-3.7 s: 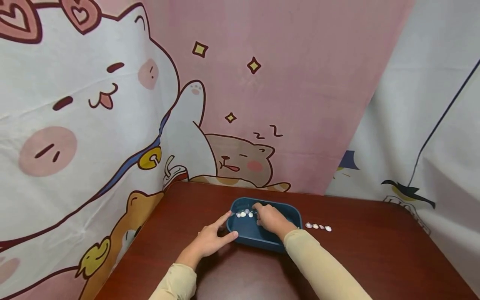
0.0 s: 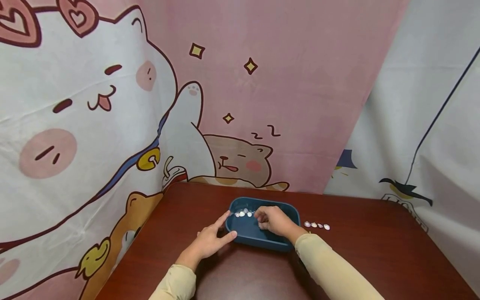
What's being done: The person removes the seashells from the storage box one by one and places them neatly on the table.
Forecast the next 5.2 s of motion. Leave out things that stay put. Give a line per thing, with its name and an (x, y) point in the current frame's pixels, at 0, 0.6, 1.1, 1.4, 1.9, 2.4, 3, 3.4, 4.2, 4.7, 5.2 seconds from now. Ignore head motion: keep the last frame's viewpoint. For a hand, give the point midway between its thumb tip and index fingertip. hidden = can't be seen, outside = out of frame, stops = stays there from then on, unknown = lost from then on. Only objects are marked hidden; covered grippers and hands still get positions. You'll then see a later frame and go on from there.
small white seashell: hidden (260, 225) (260, 225) (263, 218) (326, 196) (337, 225) (332, 228) stops
right hand: (262, 222) (262, 224) (262, 225) (263, 220) (324, 197) (343, 223) (337, 226) (337, 225) (299, 204) (261, 215) (256, 214)

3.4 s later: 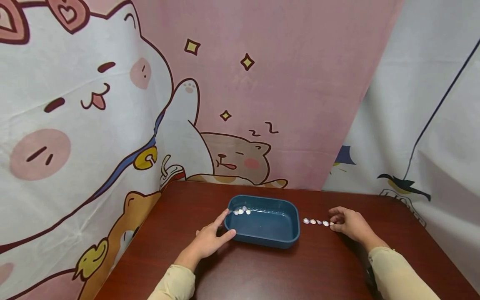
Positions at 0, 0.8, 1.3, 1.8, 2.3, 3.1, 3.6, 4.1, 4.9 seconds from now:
small white seashell: (248, 212) (248, 212) (248, 212) (248, 212) (246, 212) (247, 216) (251, 221) stops
right hand: (336, 222) (298, 202) (260, 213) (255, 212) (249, 211) (251, 221) (254, 223) stops

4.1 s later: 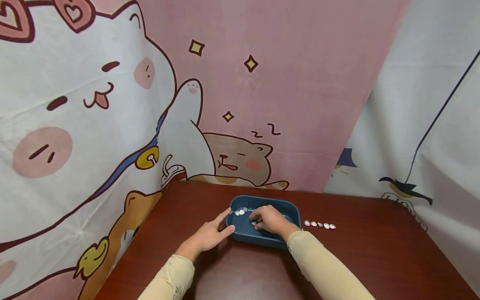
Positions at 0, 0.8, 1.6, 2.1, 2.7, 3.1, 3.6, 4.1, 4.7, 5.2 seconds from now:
small white seashell: (253, 223) (255, 224) (255, 222) (255, 222) (254, 221) (257, 216) (340, 209) (342, 224) (338, 227) (339, 228)
right hand: (257, 224) (257, 223) (258, 222) (257, 223) (256, 222) (261, 214) (343, 208) (348, 225) (343, 228) (328, 197)

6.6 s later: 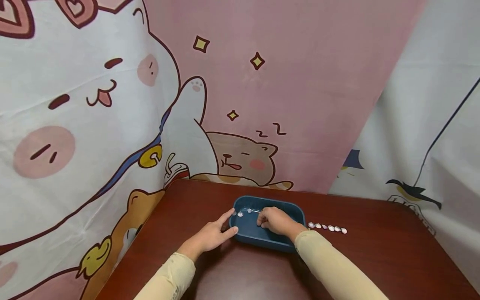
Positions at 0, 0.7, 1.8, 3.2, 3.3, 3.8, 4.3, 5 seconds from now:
small white seashell: (263, 224) (263, 221) (261, 222) (350, 213) (356, 223) (350, 230) stops
right hand: (265, 226) (268, 219) (263, 221) (353, 211) (362, 221) (357, 229) (355, 229) (326, 193)

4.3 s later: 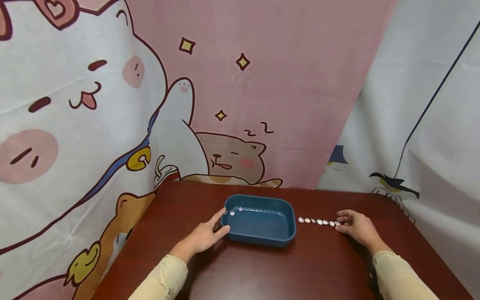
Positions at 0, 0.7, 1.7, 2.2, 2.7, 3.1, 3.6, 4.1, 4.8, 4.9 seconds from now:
small purplish seashell: (241, 209) (241, 209) (243, 210) (244, 214) (243, 214) (253, 199) (346, 212) (344, 222) stops
right hand: (343, 223) (314, 189) (246, 213) (245, 217) (244, 216) (256, 200) (349, 211) (349, 222) stops

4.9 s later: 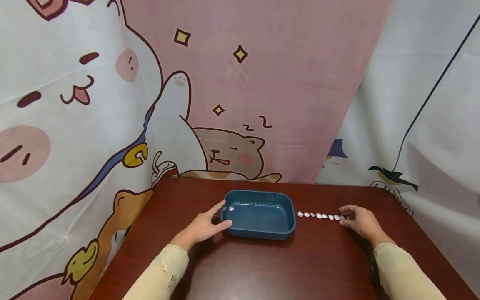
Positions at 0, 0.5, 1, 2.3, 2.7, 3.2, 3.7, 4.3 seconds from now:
small pale seashell: (232, 208) (232, 208) (232, 208) (230, 209) (231, 208) (231, 207) (234, 200) (337, 180)
right hand: (346, 218) (344, 197) (247, 204) (233, 209) (234, 208) (234, 208) (236, 201) (340, 180)

